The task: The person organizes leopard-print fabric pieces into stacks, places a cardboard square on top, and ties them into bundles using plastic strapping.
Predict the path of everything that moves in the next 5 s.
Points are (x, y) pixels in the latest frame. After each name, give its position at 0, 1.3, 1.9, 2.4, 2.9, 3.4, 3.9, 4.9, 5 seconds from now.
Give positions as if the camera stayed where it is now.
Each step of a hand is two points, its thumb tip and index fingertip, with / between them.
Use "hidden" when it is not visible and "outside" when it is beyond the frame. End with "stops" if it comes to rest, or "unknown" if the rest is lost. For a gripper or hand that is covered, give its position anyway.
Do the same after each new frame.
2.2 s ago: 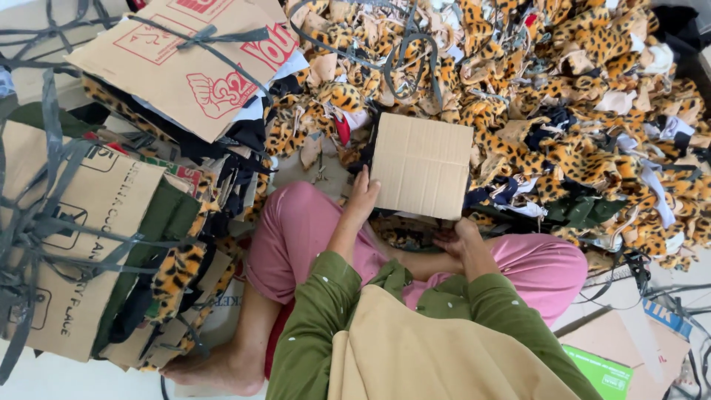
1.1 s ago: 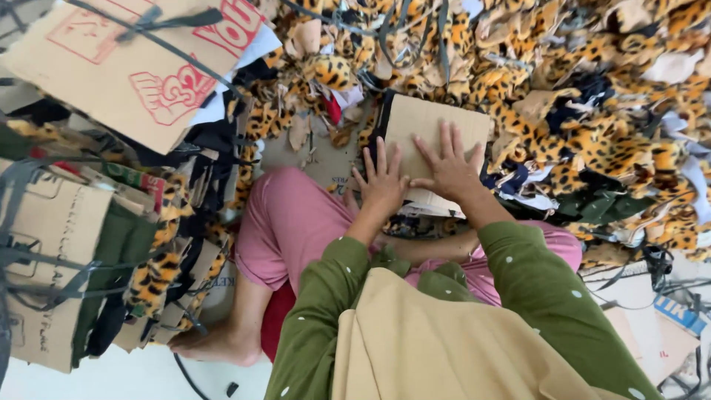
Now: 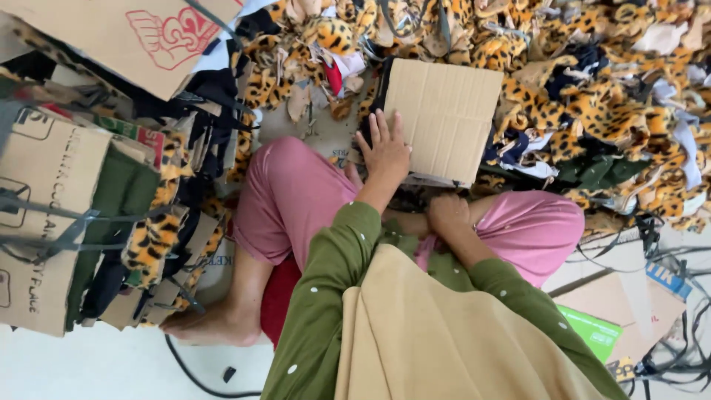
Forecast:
left hand: (410, 145)/(396, 114) (407, 145)/(394, 116) (415, 153)/(396, 114) (376, 140)/(361, 131) (378, 143)/(368, 142) (397, 148)/(369, 132) (423, 158)/(412, 125) (404, 147)/(385, 121) (389, 144)/(367, 128)
right hand: (433, 208)/(436, 208) (451, 160)/(464, 111) (441, 160)/(439, 100) (447, 168)/(444, 109) (427, 179)/(422, 121) (427, 173)/(418, 119) (433, 170)/(422, 119) (441, 171)/(434, 122) (433, 178)/(429, 129)

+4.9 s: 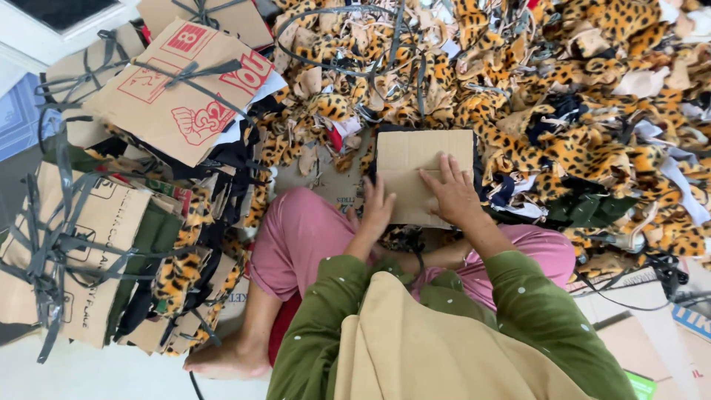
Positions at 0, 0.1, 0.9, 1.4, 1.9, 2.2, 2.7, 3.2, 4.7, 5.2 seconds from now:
fabric stack with plain cardboard square top: (424, 179) (421, 180) (401, 185) (403, 183) (412, 177) (409, 178) (399, 170) (379, 173) (402, 168) (398, 169)
long gray plastic strap: (421, 87) (421, 87) (407, 83) stops
left hand: (394, 193)/(377, 171) (381, 190)/(365, 178) (375, 185)/(366, 170) (376, 191)/(375, 180) (377, 193)/(377, 183) (376, 186)/(372, 178) (371, 179)/(370, 181) (356, 180)/(358, 185) (385, 179)/(370, 161) (353, 178)/(347, 180)
right hand: (430, 212)/(420, 170) (423, 220)/(414, 176) (415, 280)/(407, 281) (453, 198)/(472, 168) (471, 192)/(499, 167) (451, 182)/(496, 169) (437, 178)/(484, 161) (413, 191)/(456, 158) (402, 203)/(402, 160) (385, 241)/(384, 233)

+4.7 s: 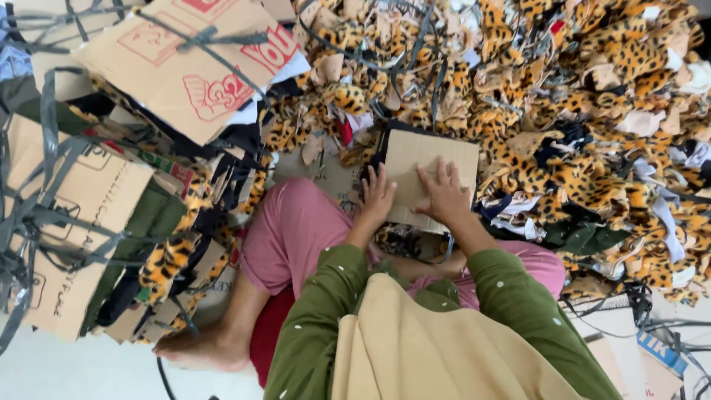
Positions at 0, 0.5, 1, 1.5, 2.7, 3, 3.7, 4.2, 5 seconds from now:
long gray plastic strap: (438, 89) (436, 88) (440, 86) (443, 85) (438, 88) (436, 87) (433, 87) (429, 92) (426, 81)
left hand: (395, 183)/(381, 162) (363, 178)/(353, 178) (355, 182)/(352, 182) (371, 186)/(371, 188) (371, 183)/(371, 186) (368, 184)/(368, 187) (366, 183)/(368, 188) (368, 184)/(369, 185) (370, 181)/(364, 176)
right hand: (412, 211)/(417, 167) (386, 246)/(385, 238) (436, 232)/(438, 226) (444, 232)/(458, 222) (461, 223)/(458, 223) (467, 221)/(459, 223) (470, 218)/(460, 225) (476, 217)/(458, 222) (493, 207)/(498, 205)

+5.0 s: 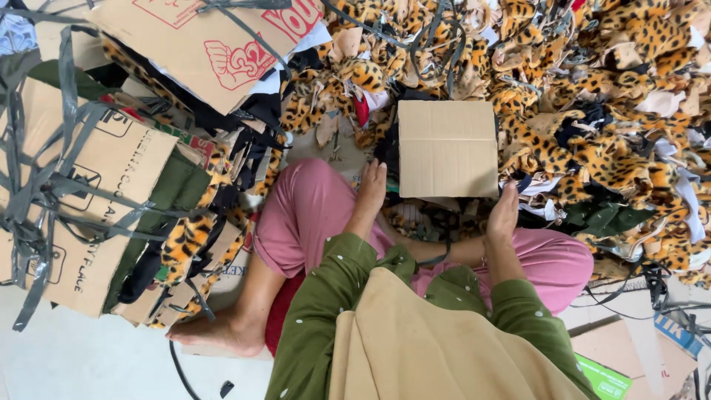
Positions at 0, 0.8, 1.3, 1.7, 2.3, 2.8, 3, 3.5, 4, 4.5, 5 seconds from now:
fabric stack with plain cardboard square top: (447, 151) (436, 147) (437, 146) (417, 158) (417, 158) (417, 158) (417, 158) hidden hidden hidden hidden
tied bundle with red-printed cardboard: (211, 39) (211, 39) (211, 39) (205, 26) (219, 19) (361, 21) (454, 88) (453, 146) (458, 145) (446, 156) (458, 138)
left hand: (384, 162)/(376, 158) (398, 167)/(386, 142) (375, 140)/(355, 110) (274, 79)/(234, 42) (254, 90)/(216, 61) (346, 114)/(337, 85) (408, 137)/(404, 104) (420, 171)/(410, 142) (425, 151)/(405, 115) (413, 147)/(398, 123) (429, 143)/(415, 121)
right hand: (511, 186)/(514, 185) (417, 192)/(428, 147) (425, 177)/(437, 136) (280, 73)/(258, 35) (217, 20)/(224, 11) (368, 34)/(388, 30) (456, 83)/(474, 86) (449, 139)/(461, 138) (467, 129)/(476, 137) (437, 158)/(442, 153) (474, 127)/(479, 121)

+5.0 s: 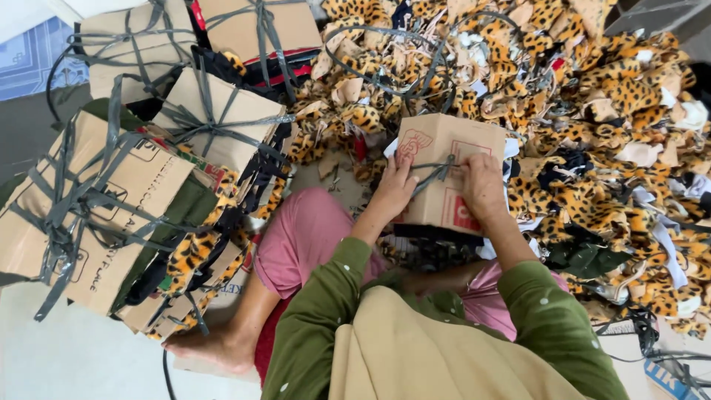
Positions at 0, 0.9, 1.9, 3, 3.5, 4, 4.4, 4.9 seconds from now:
long gray plastic strap: (431, 69) (441, 70) (447, 178) (438, 174) (437, 86) (473, 131) (459, 168) (460, 166)
left hand: (418, 178)/(408, 159) (440, 195)/(442, 166) (443, 192)/(443, 171) (443, 185)/(437, 186) (436, 187)/(440, 182) (442, 189)/(437, 187) (448, 194)/(438, 194) (447, 199)/(448, 194)
right hand: (463, 167)/(467, 161) (410, 284)/(400, 274) (447, 168)/(453, 171) (463, 135)/(459, 123) (457, 120)/(460, 111) (462, 153)/(477, 160) (433, 255)/(438, 255) (467, 202)/(454, 214)

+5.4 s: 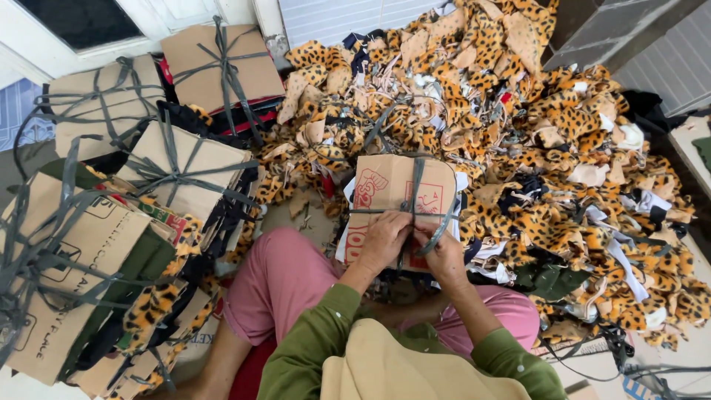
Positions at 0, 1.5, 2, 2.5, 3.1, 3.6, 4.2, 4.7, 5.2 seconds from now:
tied bundle with red-printed cardboard: (402, 211) (402, 211) (402, 210) (403, 209) (401, 201) (401, 201) (401, 201) (401, 201) (387, 227)
long gray plastic strap: (416, 207) (417, 207) (418, 208) (420, 211) (408, 203) (409, 199) (411, 192) (399, 202) (393, 226)
left hand: (411, 228)/(411, 224) (412, 245)/(416, 237) (413, 240)/(412, 240) (415, 240)/(411, 239) (405, 214)/(402, 198) (408, 208)/(417, 206) (398, 231)/(402, 230) (402, 248)/(407, 253) (385, 244)/(372, 211)
right hand: (412, 234)/(414, 224) (421, 212)/(425, 213) (422, 211)/(428, 212) (427, 213)/(431, 214) (407, 216)/(410, 208) (421, 194)/(421, 208) (414, 162)/(420, 164) (400, 171)/(413, 179) (396, 190)/(401, 187)

